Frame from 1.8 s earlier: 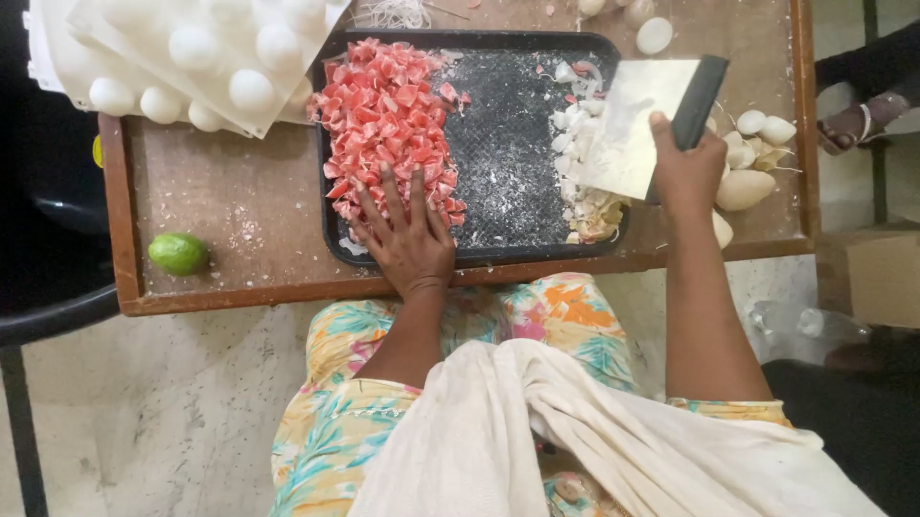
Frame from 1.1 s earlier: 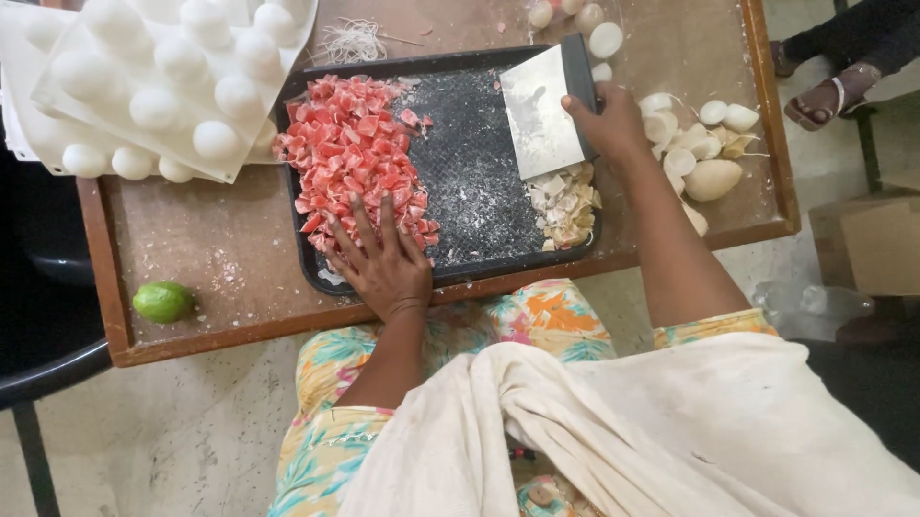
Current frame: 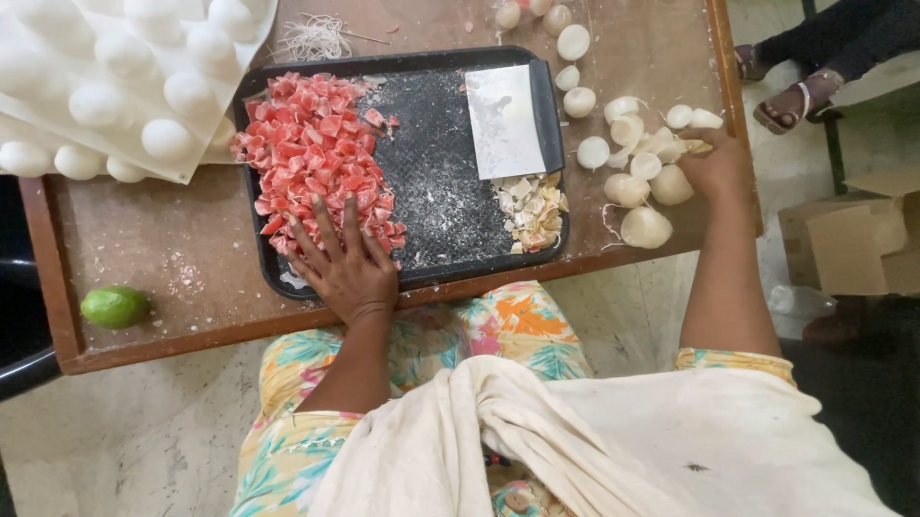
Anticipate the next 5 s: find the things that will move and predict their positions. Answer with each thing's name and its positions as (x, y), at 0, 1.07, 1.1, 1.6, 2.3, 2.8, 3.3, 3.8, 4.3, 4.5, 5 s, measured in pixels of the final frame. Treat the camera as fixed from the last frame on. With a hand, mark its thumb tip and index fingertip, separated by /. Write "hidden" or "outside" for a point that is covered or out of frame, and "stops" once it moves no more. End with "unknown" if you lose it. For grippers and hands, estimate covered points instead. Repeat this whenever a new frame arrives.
metal bench scraper with black handle: (513, 119) (513, 119) (513, 119) (513, 119) (529, 97) (500, 126) (487, 128) (468, 131) (468, 135) (463, 137) (462, 142)
small round white wax piece: hidden (437, 202) (437, 202) (435, 198) (435, 198) (435, 198) (444, 178) (444, 181) stops
left hand: (365, 233)/(348, 195) (368, 229)/(347, 192) (368, 230)/(348, 191) (370, 226)/(350, 187) (360, 215)/(339, 182) (412, 191)/(396, 143) (458, 193)/(441, 168) (462, 197)/(441, 171) (460, 200)/(441, 184) (450, 190)/(445, 183) (449, 188)/(447, 189)
right hand: (680, 158)/(687, 137) (456, 211)/(452, 202) (457, 212)/(455, 204) (528, 150)/(527, 144) (559, 93)/(565, 84) (531, 118)/(544, 85) (510, 122)/(519, 89) (487, 136)/(496, 105) (489, 137)/(496, 110) (475, 157)/(496, 114) (476, 161)/(497, 119)

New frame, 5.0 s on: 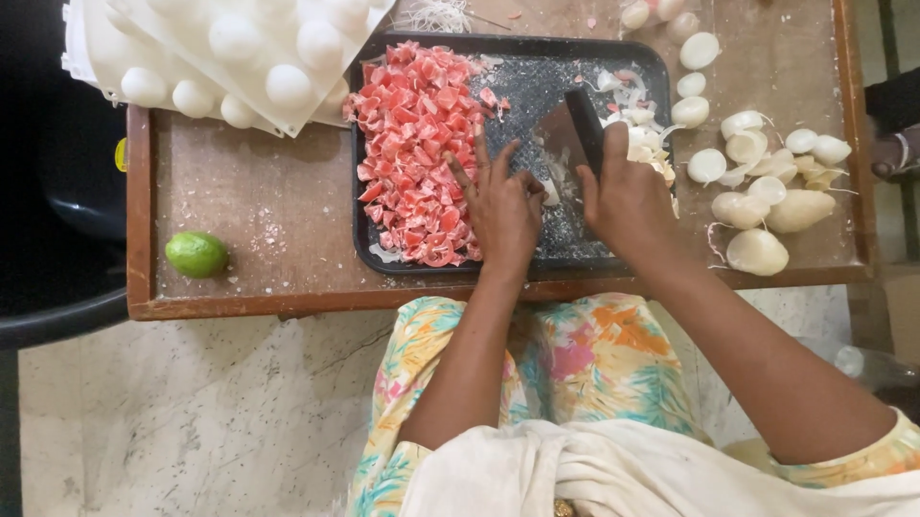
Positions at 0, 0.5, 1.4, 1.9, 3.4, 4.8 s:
metal bench scraper with black handle: (569, 151) (566, 141) (579, 156) (563, 129) (654, 144) (631, 160)
left hand: (540, 197)/(539, 197) (535, 200)/(539, 194) (535, 197)/(538, 191) (535, 198)/(540, 192) (557, 189)/(530, 179) (565, 199)/(538, 166)
right hand: (583, 171)/(614, 131) (579, 162)/(615, 119) (586, 178)/(620, 158) (573, 144)/(605, 99) (656, 152)/(696, 141) (637, 161)/(664, 137)

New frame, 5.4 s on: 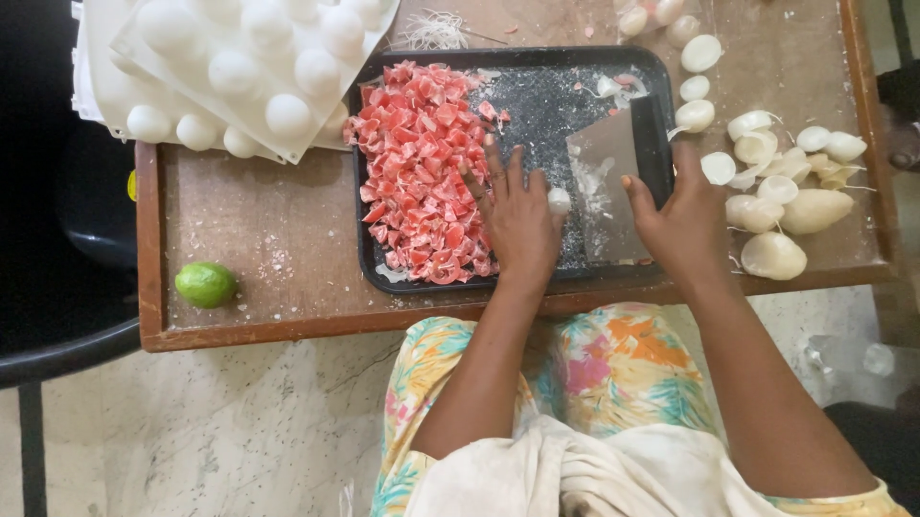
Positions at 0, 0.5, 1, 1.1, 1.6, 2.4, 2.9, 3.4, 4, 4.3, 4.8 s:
metal bench scraper with black handle: (620, 180) (595, 166) (592, 165) (591, 165) (583, 171) (557, 165) (566, 163) (559, 158) (564, 158) (557, 153) (565, 147)
left hand: (559, 216)/(538, 187) (541, 209)/(542, 197) (545, 205)/(540, 188) (545, 209)/(542, 186) (537, 204)/(542, 193) stops
right hand: (628, 179)/(658, 166) (604, 173)/(635, 155) (601, 177)/(632, 155) (600, 177)/(635, 155) (593, 195)/(626, 166) (572, 187)/(599, 160) (580, 178)/(610, 149) (572, 173)/(601, 133) (580, 171)/(612, 137) (568, 170)/(601, 125) (579, 157)/(605, 127)

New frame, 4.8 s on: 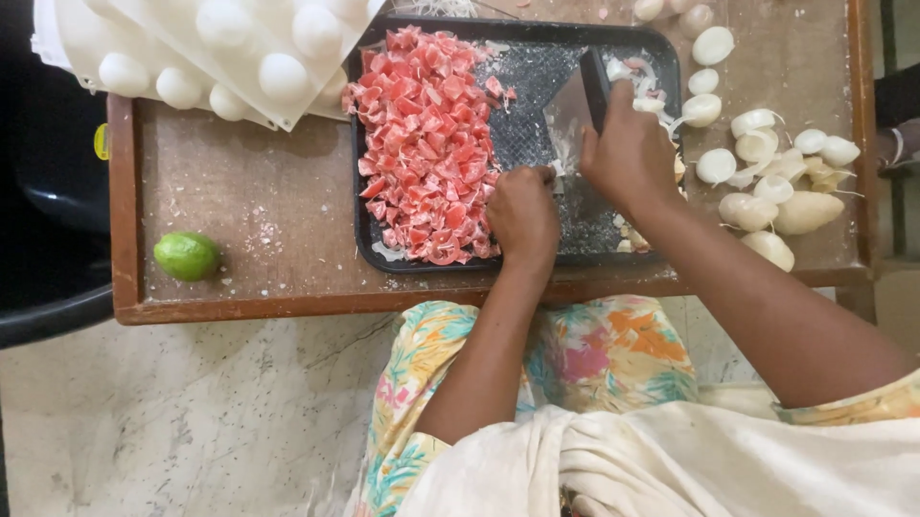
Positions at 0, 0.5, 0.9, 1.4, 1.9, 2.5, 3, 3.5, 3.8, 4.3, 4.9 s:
metal bench scraper with black handle: (579, 122) (567, 105) (643, 108) (573, 150) (657, 145) (675, 99) (665, 112) stops
left hand: (543, 181)/(551, 174) (538, 181)/(549, 170) (546, 182)/(548, 169) (514, 144)/(522, 115) (513, 172)/(518, 136) (528, 152)/(532, 122) (535, 156)/(543, 125) (558, 155)/(553, 148) stops
right hand: (590, 134)/(618, 104) (574, 121)/(604, 95) (644, 109)/(687, 74) (589, 149)/(621, 132) (669, 140)/(700, 119) (705, 90)/(714, 86) (893, 155)/(877, 156) (868, 182)/(851, 170) outside/(895, 145) (795, 189)/(815, 159) (875, 165)/(884, 135)

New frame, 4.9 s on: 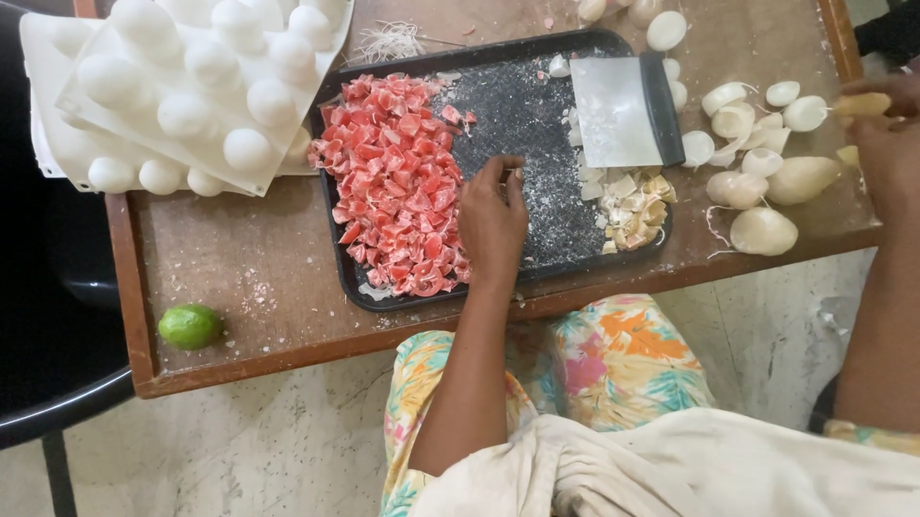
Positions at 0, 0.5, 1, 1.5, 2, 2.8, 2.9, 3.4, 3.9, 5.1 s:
metal bench scraper with black handle: (625, 111) (625, 111) (604, 100) (603, 89) (696, 94) (551, 138) (547, 137) (537, 140) (538, 141) (526, 148)
oblong tan wax piece: (861, 105) (544, 204) (548, 202) (547, 193) (534, 220) (527, 200) stops
small tan wax piece: (850, 155) (512, 190) (516, 192) (522, 211) (527, 229) stops
left hand: (515, 174)/(517, 166) (499, 168)/(521, 164) (545, 192)/(531, 181) (546, 202)/(536, 189) (542, 225)/(516, 217) (516, 202)/(513, 193) (511, 200)/(509, 190) (516, 205)/(505, 196) (513, 204)/(504, 194) (507, 202)/(507, 197)
right hand: (849, 119)/(851, 87) (611, 156)/(579, 136) (636, 93)/(668, 81) (627, 62)/(642, 65) (749, 49)/(739, 51) (557, 137)/(587, 99) (553, 139)/(583, 101) (548, 143)/(576, 114) (547, 146)/(578, 102) (543, 158)/(561, 104)

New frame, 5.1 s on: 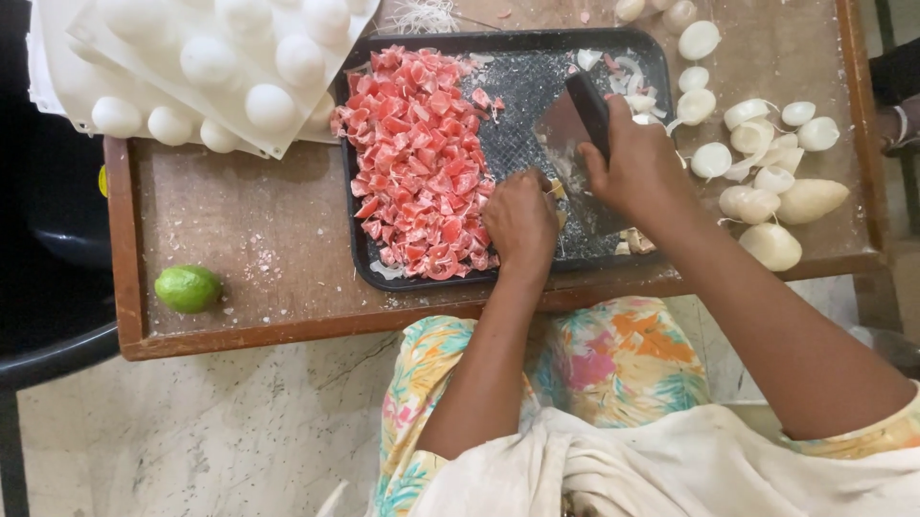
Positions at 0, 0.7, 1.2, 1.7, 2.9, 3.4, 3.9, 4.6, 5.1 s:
metal bench scraper with black handle: (572, 139) (564, 126) (566, 121) (586, 144) (577, 125) (561, 125) (586, 150) (578, 135) (577, 112)
right hand: (587, 151)/(612, 100) (570, 136)/(596, 110) (574, 131)/(601, 106) (590, 155)/(620, 116) (586, 125)/(616, 98) (571, 131)/(595, 99) (599, 153)/(628, 128) (586, 140)/(616, 114) (585, 116)/(613, 96)

